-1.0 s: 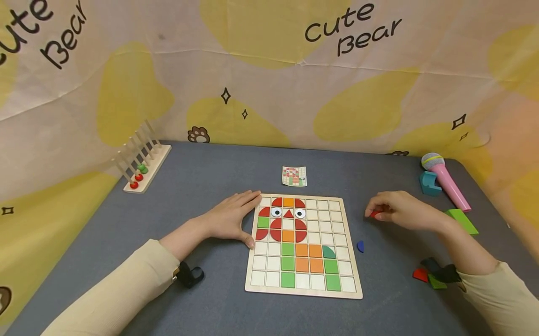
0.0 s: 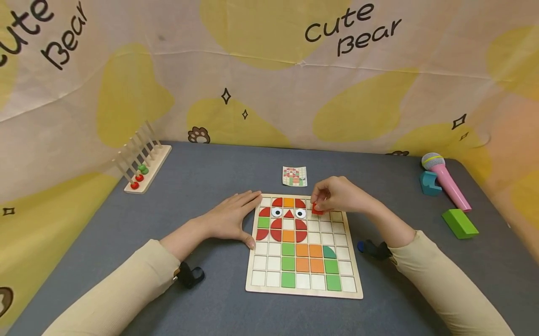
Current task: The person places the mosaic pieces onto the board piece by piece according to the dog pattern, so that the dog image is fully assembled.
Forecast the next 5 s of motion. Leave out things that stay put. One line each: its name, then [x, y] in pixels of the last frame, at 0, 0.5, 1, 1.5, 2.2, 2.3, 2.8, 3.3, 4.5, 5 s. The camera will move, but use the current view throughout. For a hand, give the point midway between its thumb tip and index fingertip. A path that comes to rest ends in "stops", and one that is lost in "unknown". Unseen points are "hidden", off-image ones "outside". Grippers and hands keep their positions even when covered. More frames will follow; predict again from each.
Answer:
green square mosaic piece: [438, 281] [438, 281] [438, 281] [438, 281] [438, 281] [438, 281] [438, 281] [438, 281] [410, 239] [371, 225]
right hand: [312, 208] [307, 211] [308, 212] [309, 212] [343, 212] [354, 216] [410, 249] [438, 276] [405, 238] [365, 226]

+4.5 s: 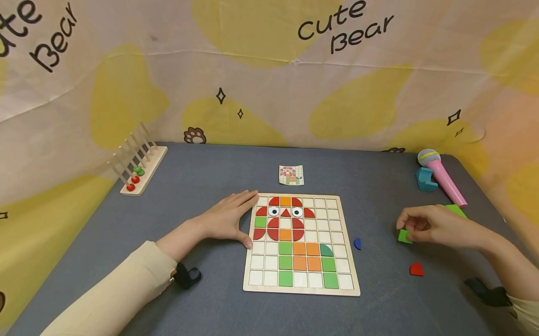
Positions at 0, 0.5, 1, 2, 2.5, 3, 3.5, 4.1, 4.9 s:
green square mosaic piece: [406, 236] [366, 223] [332, 225] [310, 224] stops
right hand: [401, 235] [360, 224] [326, 225] [308, 221] [308, 221] [307, 220] [345, 217] [399, 253] [412, 269]

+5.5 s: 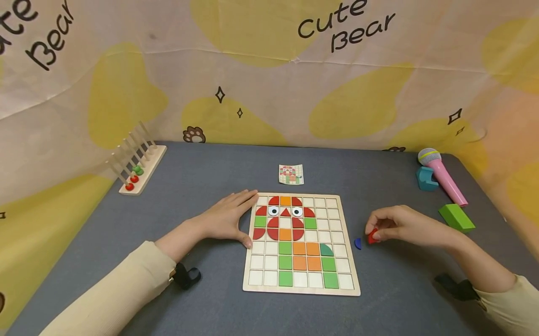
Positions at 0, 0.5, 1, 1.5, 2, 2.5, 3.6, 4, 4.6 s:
red quarter-circle mosaic piece: [373, 236] [335, 227] [316, 228] [313, 235] stops
small blue semicircle mosaic piece: [358, 244] [358, 244] [358, 244] [358, 244] [358, 244] [358, 244] [354, 240] [345, 247] [340, 253]
right hand: [368, 238] [330, 226] [310, 227] [306, 232] [309, 232] [335, 230] [350, 242] [340, 248] [335, 253]

